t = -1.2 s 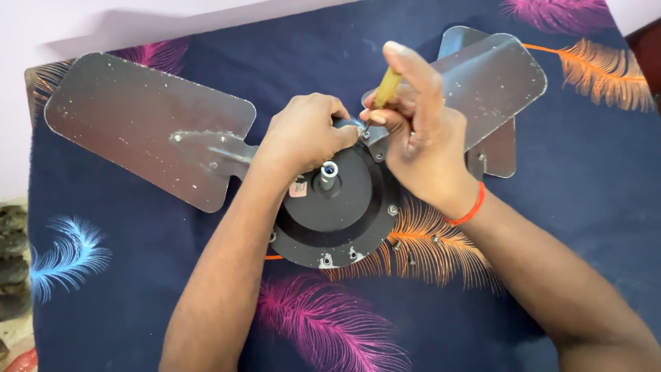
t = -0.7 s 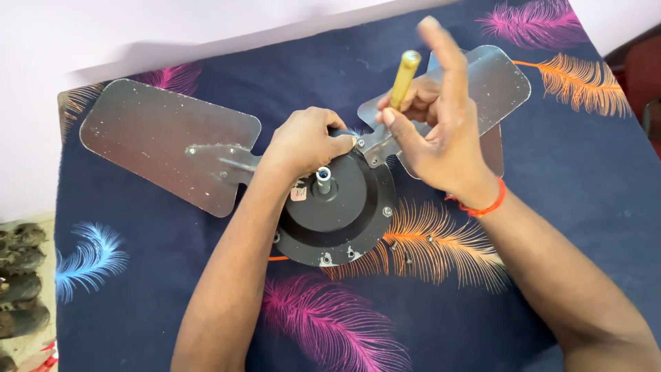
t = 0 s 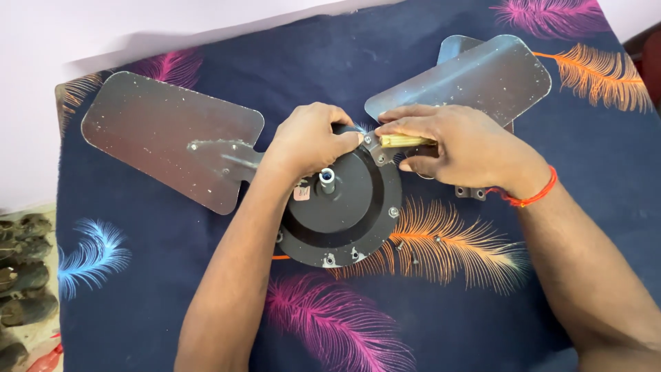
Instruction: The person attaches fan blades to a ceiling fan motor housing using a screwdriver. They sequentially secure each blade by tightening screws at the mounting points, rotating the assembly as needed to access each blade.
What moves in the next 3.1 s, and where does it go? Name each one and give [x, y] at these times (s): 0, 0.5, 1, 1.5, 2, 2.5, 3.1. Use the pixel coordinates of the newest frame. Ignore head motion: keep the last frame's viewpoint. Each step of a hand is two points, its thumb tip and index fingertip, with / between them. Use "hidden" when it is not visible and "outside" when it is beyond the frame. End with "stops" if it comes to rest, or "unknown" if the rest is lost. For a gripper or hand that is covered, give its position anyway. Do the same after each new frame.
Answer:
yellow-handled screwdriver: [408, 141] [409, 145] [410, 146] [410, 145] [410, 145] [409, 145] [416, 151]
right hand: [409, 171]/[380, 135] [416, 166]/[379, 135] [418, 165]/[381, 139] [419, 165]/[380, 139] [418, 165]/[380, 139] [417, 164]/[377, 139] [408, 173]/[393, 146]

